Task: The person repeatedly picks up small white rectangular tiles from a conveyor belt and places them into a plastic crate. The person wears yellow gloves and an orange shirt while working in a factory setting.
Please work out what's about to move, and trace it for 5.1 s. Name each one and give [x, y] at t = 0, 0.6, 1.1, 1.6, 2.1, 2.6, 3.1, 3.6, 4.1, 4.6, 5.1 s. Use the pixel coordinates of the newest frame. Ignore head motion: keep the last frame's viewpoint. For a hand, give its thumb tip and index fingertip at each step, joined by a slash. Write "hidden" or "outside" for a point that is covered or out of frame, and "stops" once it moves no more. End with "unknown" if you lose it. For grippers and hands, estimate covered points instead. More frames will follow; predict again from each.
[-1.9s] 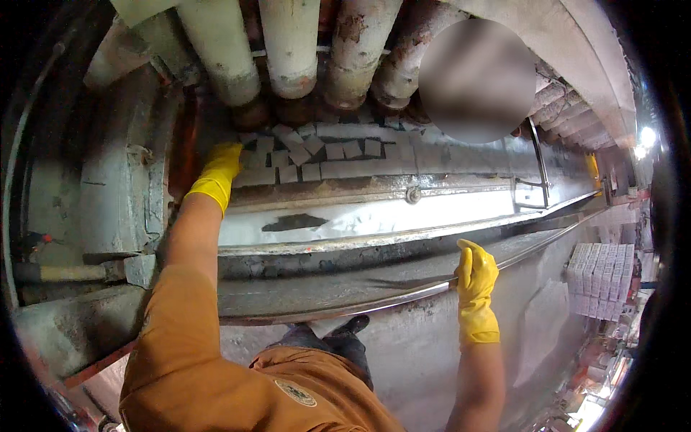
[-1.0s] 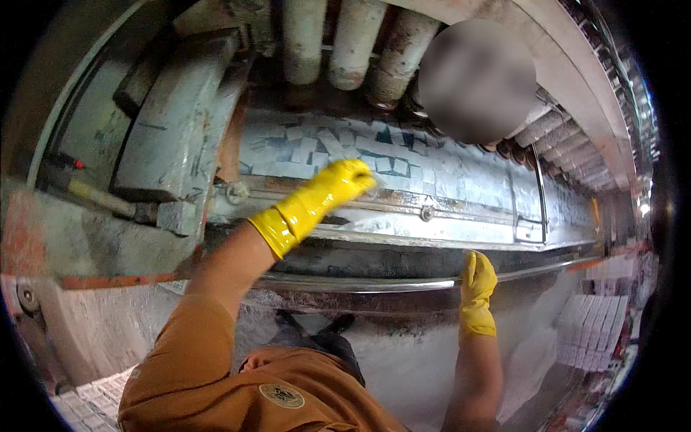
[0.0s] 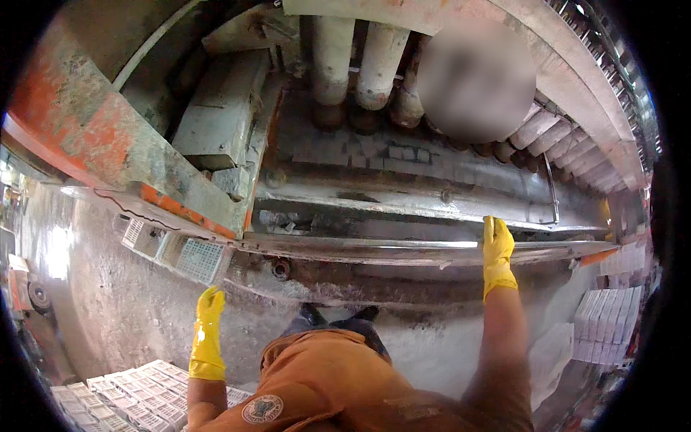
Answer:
left hand: [221, 292]/[218, 286] [299, 199]/[293, 179] [311, 176]/[302, 160] [309, 137]/[303, 127] [299, 132]/[296, 123] [300, 155]/[298, 139] [299, 155]/[297, 142] [321, 150]/[312, 135] [337, 162]/[325, 142] [337, 178]/[326, 153] [433, 246]/[436, 212]
right hand: [491, 220]/[492, 226] [489, 207]/[489, 209] [489, 188]/[490, 193] [482, 177]/[485, 174] [479, 185]/[483, 180] [481, 213]/[485, 205] [480, 227]/[484, 218] [477, 228]/[482, 218] [478, 228]/[484, 219] [473, 226]/[479, 219] [462, 219]/[469, 214]

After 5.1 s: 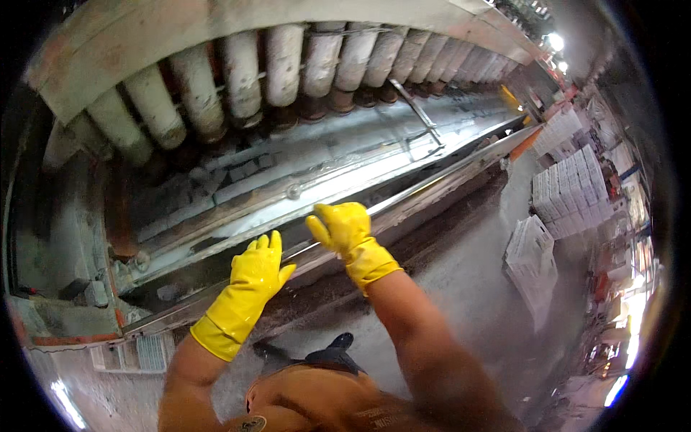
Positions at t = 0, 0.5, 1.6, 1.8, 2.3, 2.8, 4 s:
left hand: [292, 267]/[274, 230] [293, 252]/[271, 224] [454, 177]/[460, 155] [468, 165]/[474, 146] [473, 152]/[480, 134] [487, 141]/[492, 126] [521, 128]/[523, 119]
right hand: [311, 219]/[318, 208] [343, 273]/[347, 252] [485, 297]/[483, 294] [498, 315]/[495, 314] [486, 305]/[482, 307] [526, 245]/[524, 245] [538, 224]/[535, 227]

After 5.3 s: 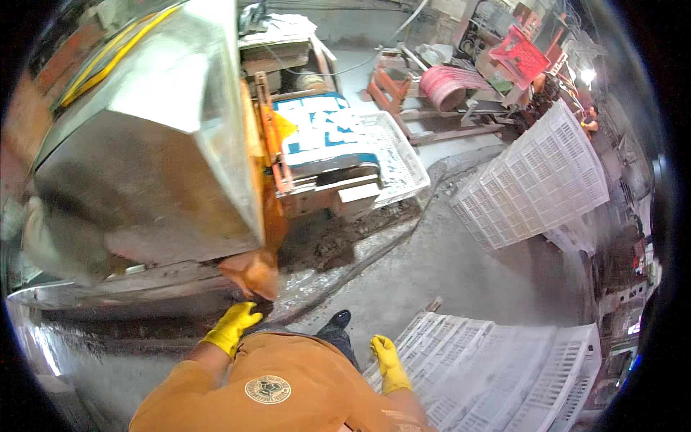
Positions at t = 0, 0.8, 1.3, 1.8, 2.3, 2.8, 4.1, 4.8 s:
long metal corded tool with handle: [254, 17] [254, 17] [254, 17] [254, 17] [254, 17] [246, 7] [408, 136] [400, 134]
left hand: [259, 315]/[255, 304] [269, 123]/[254, 124] [262, 132]/[247, 131] [261, 135]/[246, 137] [272, 137]/[250, 139] [278, 130]/[255, 131] [268, 122]/[255, 127] [275, 141]/[261, 151]
right hand: [375, 339]/[375, 336] [416, 311]/[413, 317] [398, 198]/[400, 202] [367, 158]/[375, 151] [344, 89]/[341, 88] outside [421, 115]/[431, 124] [412, 112]/[423, 120]

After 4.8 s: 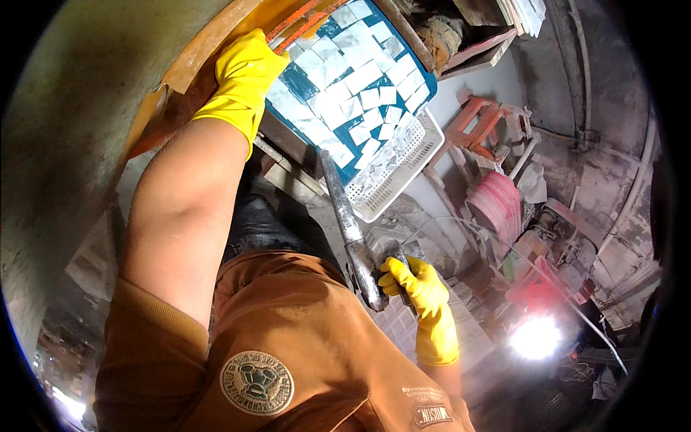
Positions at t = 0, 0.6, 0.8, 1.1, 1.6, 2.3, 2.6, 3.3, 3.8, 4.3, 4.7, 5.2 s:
long metal corded tool with handle: [357, 246] [361, 247] [362, 247] [362, 249] [359, 244] [356, 234] [354, 234] [337, 238] [307, 259] [308, 246] [326, 220] [359, 186]
left hand: [285, 52]/[260, 41] [286, 50]/[263, 39] [286, 50]/[264, 39] [286, 50]/[264, 39] [289, 50]/[266, 40] [292, 52]/[269, 43] [294, 53]/[270, 42] [278, 52]/[256, 40] [270, 44]/[251, 36] [283, 12]/[268, 2] [274, 13]/outside [274, 18]/[260, 2]
right hand: [391, 263]/[388, 268] [394, 262]/[390, 270] [395, 264]/[391, 271] [394, 267]/[392, 273] [393, 263]/[391, 269] [388, 251]/[389, 259] [386, 250]/[387, 259] [363, 265]/[357, 271] [327, 282]/[319, 288] [332, 259]/[318, 268] [355, 224]/[340, 237] [389, 188]/[374, 200]

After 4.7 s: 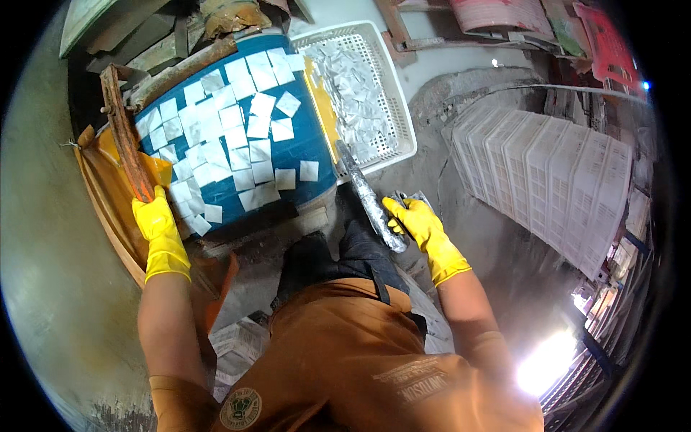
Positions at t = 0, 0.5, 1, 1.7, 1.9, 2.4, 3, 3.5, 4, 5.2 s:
long metal corded tool with handle: [374, 207] [367, 151] outside hidden hidden hidden hidden hidden hidden hidden
left hand: [158, 185]/[146, 190] [162, 188]/[147, 192] [174, 184]/[153, 190] [171, 183]/[148, 188] [169, 186]/[147, 191] [165, 182]/[146, 185] [209, 207]/[161, 209] [331, 319]/[314, 328] [359, 306]/[357, 306] [290, 360]/[295, 352]
right hand: [387, 200]/[392, 214] [379, 137]/[387, 153] outside [222, 27]/[225, 19] [315, 116]/[330, 99] [291, 140]/[321, 124] [295, 124]/[313, 107] [330, 141]/[345, 117] [342, 265]/[333, 244] [97, 375]/[90, 375]

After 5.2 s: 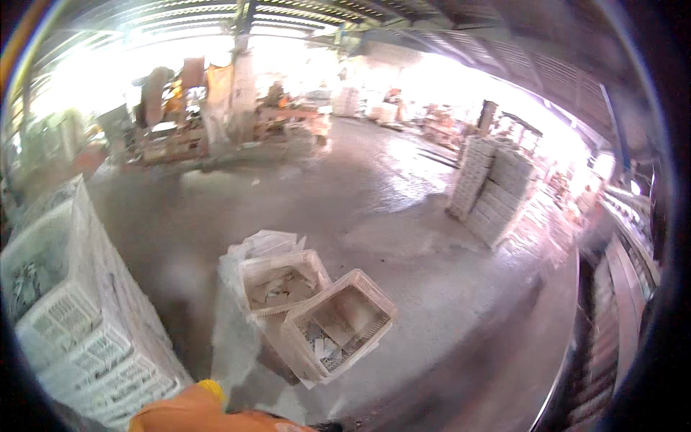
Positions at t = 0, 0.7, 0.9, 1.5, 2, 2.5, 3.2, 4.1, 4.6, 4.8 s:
left hand: [233, 399]/[226, 396] [346, 350]/[335, 345] [365, 319]/[356, 314] [440, 286]/[433, 284] [448, 267]/[441, 264] [465, 241]/[459, 238] [499, 238]/[496, 238] [554, 247]/[555, 250] stops
right hand: outside [532, 406]/[527, 417] [525, 412]/[516, 424] [541, 353]/[547, 354] [544, 298]/[554, 294] [548, 283]/[551, 290] [548, 260]/[549, 268] [562, 268]/[563, 271] stops

